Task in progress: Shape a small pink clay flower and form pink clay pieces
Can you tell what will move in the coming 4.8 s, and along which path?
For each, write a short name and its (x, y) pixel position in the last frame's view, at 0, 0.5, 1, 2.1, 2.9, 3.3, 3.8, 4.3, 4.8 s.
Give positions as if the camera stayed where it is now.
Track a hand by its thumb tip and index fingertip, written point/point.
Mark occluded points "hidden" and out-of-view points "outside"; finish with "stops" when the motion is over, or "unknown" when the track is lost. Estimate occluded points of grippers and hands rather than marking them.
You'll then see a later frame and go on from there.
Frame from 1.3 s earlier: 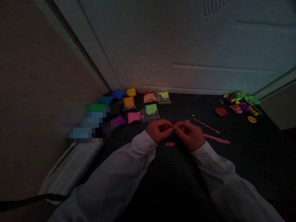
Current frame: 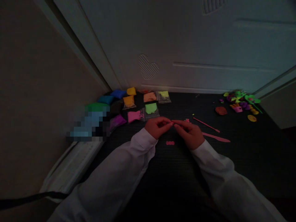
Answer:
small pink clay piece: (173, 123) (173, 124) (174, 124) (174, 126) (175, 124) (174, 125) (174, 125) (175, 124) (174, 129)
left hand: (172, 125)/(172, 124) (173, 126)/(171, 125) (174, 127)/(172, 126) (174, 128)/(171, 126) (174, 127)/(174, 124) (174, 127)/(174, 124) (174, 127)/(174, 125) (174, 127)/(174, 123) (174, 131)/(169, 114)

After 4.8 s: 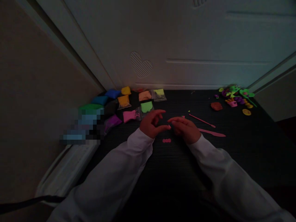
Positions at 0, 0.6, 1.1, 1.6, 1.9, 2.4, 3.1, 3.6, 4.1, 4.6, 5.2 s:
small pink clay piece: (169, 127) (171, 131) (175, 136) (172, 140) (172, 140) (172, 140) (170, 137) (169, 135) (168, 135) (164, 140) (164, 141)
left hand: (170, 129)/(165, 112) (170, 133)/(161, 108) (163, 127)/(164, 122) (165, 133)/(167, 132) (166, 138)/(169, 138) (165, 139)/(167, 141) (169, 139)/(169, 138) (168, 136)/(168, 135) (167, 135)/(167, 135) (164, 140)/(163, 138) (163, 140)/(161, 137)
right hand: (173, 122)/(169, 122) (172, 129)/(170, 131) (177, 133)/(176, 135) (176, 139)/(174, 140) (175, 139)/(174, 139) (175, 140)/(174, 141) (172, 137)/(171, 137) (172, 136)/(171, 135) (172, 137)/(171, 137) (173, 135)/(172, 133) (174, 135)/(171, 132)

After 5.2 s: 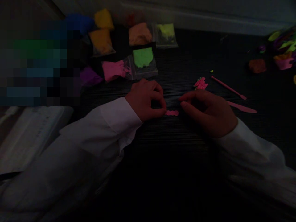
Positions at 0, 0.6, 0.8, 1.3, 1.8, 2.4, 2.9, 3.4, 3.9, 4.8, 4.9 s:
left hand: (166, 111)/(163, 108) (165, 108)/(164, 107) (165, 109)/(164, 106) (166, 109)/(164, 106) (166, 110)/(165, 106) (166, 109)/(165, 105) (168, 110)/(164, 104) (168, 111)/(165, 104) stops
right hand: (185, 106)/(180, 101) (185, 106)/(180, 103) (185, 107)/(179, 104) (180, 115)/(173, 112) (177, 119)/(168, 113) (176, 119)/(168, 113) (176, 119)/(168, 114) (182, 114)/(174, 112) (181, 116)/(173, 113) (178, 119)/(171, 115) (178, 119)/(171, 115)

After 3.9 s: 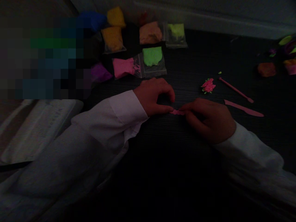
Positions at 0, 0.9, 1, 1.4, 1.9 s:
left hand: (174, 111)/(173, 103) (175, 112)/(174, 102) (175, 112)/(174, 102) (175, 112)/(174, 102) (183, 112)/(174, 98)
right hand: (188, 115)/(180, 111) (184, 118)/(178, 114) (185, 118)/(177, 114) (184, 118)/(177, 114) (198, 119)/(189, 114)

